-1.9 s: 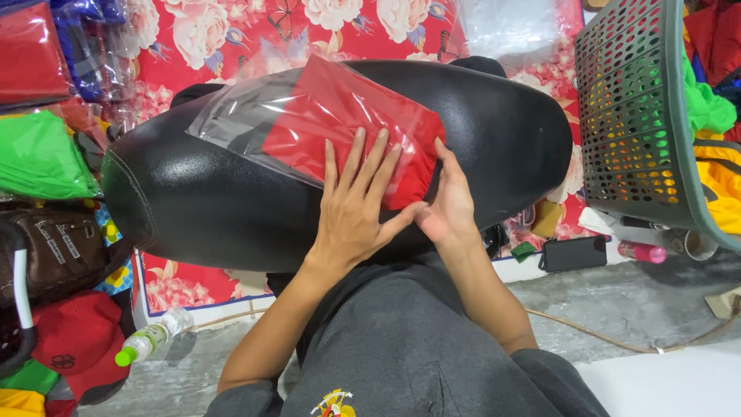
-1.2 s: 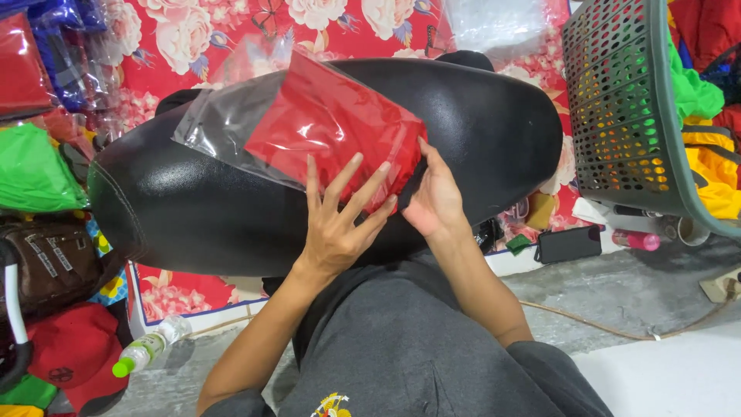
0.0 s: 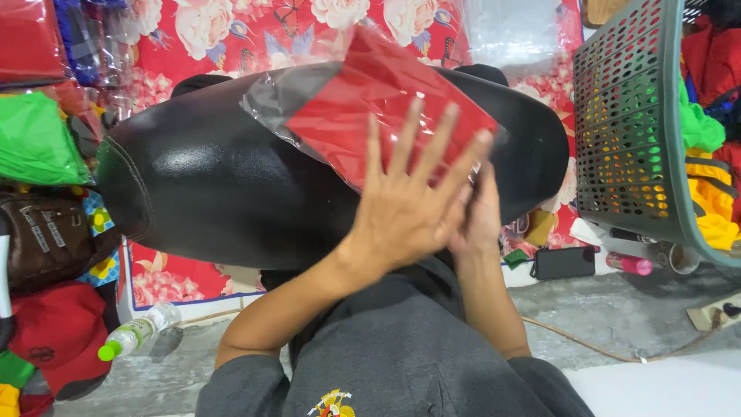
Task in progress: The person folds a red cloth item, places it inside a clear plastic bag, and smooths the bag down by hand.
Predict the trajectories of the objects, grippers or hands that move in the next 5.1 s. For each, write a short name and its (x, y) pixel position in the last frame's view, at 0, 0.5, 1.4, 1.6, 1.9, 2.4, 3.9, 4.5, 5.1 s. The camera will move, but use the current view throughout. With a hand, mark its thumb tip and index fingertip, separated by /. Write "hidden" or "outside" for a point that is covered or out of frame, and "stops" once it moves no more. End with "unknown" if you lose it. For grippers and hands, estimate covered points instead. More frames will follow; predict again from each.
red cloth in clear plastic bag: (373, 110) (378, 139) (372, 132) (366, 132) (368, 130) (371, 133) (373, 144) stops
left hand: (471, 187)/(485, 133) (475, 212)/(483, 159) (476, 216)/(494, 166) (475, 218)/(494, 166) (477, 212)/(494, 162) (414, 245)/(407, 252) (373, 203)/(352, 198) (368, 268)/(333, 211) (360, 215)/(366, 200)
right hand: (486, 163)/(468, 146) (485, 176)/(459, 173) (481, 176)/(455, 165) (484, 172)/(458, 161) (479, 172)/(458, 157) (456, 161)/(456, 161) (384, 253)/(380, 230) (411, 235)/(408, 224) (407, 214)/(408, 192)

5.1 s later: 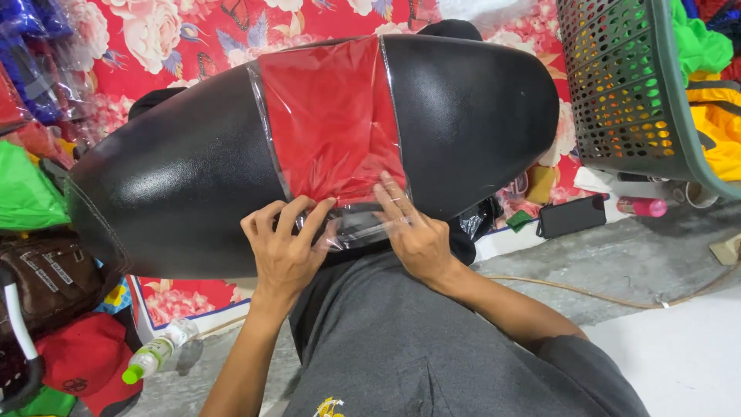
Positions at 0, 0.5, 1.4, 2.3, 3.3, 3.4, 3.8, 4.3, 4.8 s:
left hand: (332, 214)/(334, 198) (322, 227)/(330, 229) (369, 197)/(381, 155) (363, 198)/(375, 164) (369, 198)/(370, 170) (371, 199)/(373, 169) (368, 200)/(374, 158) (368, 201)/(375, 160) (370, 228)/(362, 174)
right hand: (379, 206)/(375, 183) (397, 222)/(379, 215) (373, 207)/(373, 160) (326, 201)/(297, 159) (321, 147)/(291, 126) (318, 137)/(288, 111) (308, 139)/(285, 94) (321, 133)/(316, 72) (375, 189)/(370, 125)

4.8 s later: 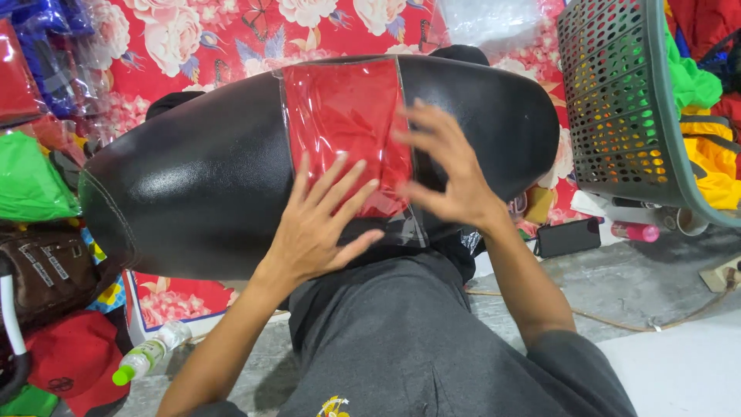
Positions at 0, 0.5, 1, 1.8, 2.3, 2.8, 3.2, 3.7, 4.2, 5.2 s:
left hand: (384, 233)/(379, 179) (333, 236)/(344, 214) (348, 239)/(345, 217) (338, 220)/(340, 218) (336, 265)/(331, 247) (396, 205)/(419, 176) (399, 215)/(407, 187) (395, 210)/(392, 177) (398, 209)/(411, 177) (399, 219)/(400, 175)
right hand: (392, 195)/(391, 134) (395, 231)/(395, 208) (412, 227)/(408, 215) (393, 210)/(396, 200) (406, 238)/(409, 238) (413, 256)/(424, 231) (381, 189)/(380, 150) (326, 187)/(297, 136) (329, 146)/(300, 114) (409, 96)/(407, 73)

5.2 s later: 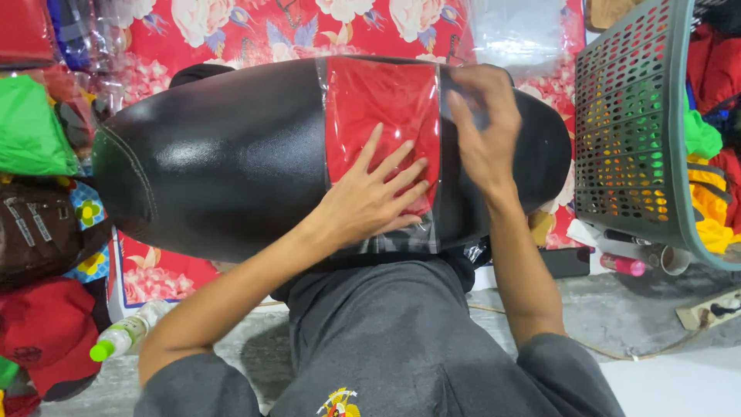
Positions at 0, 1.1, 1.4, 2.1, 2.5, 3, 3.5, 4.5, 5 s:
red cloth in clear plastic bag: (382, 145) (380, 146) (373, 141) (232, 8) (221, 12) outside outside outside outside
left hand: (417, 219)/(426, 176) (355, 200)/(340, 205) (331, 195)/(317, 199) (123, 72)/(139, 40) (149, 67)/(159, 38) (98, 27)/outside outside outside outside
right hand: (451, 100)/(454, 77) (421, 205)/(438, 196) (398, 196)/(436, 181) (255, 42)/outside (251, 38)/outside outside outside (222, 13)/(234, 0) (218, 11)/outside

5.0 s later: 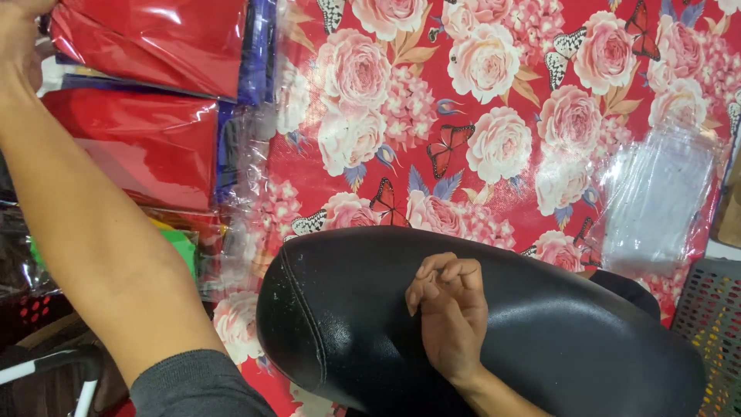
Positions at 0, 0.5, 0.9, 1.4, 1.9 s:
red cloth in clear plastic bag: (150, 41) (139, 29) (139, 29) hidden hidden
left hand: (63, 7)/(69, 7) outside (284, 80)/(275, 15) (537, 118)/(600, 83) (610, 332)/(600, 288)
right hand: (431, 287)/(445, 276) (430, 301)/(444, 291) (447, 319)/(467, 309) (542, 333)/(558, 331) outside

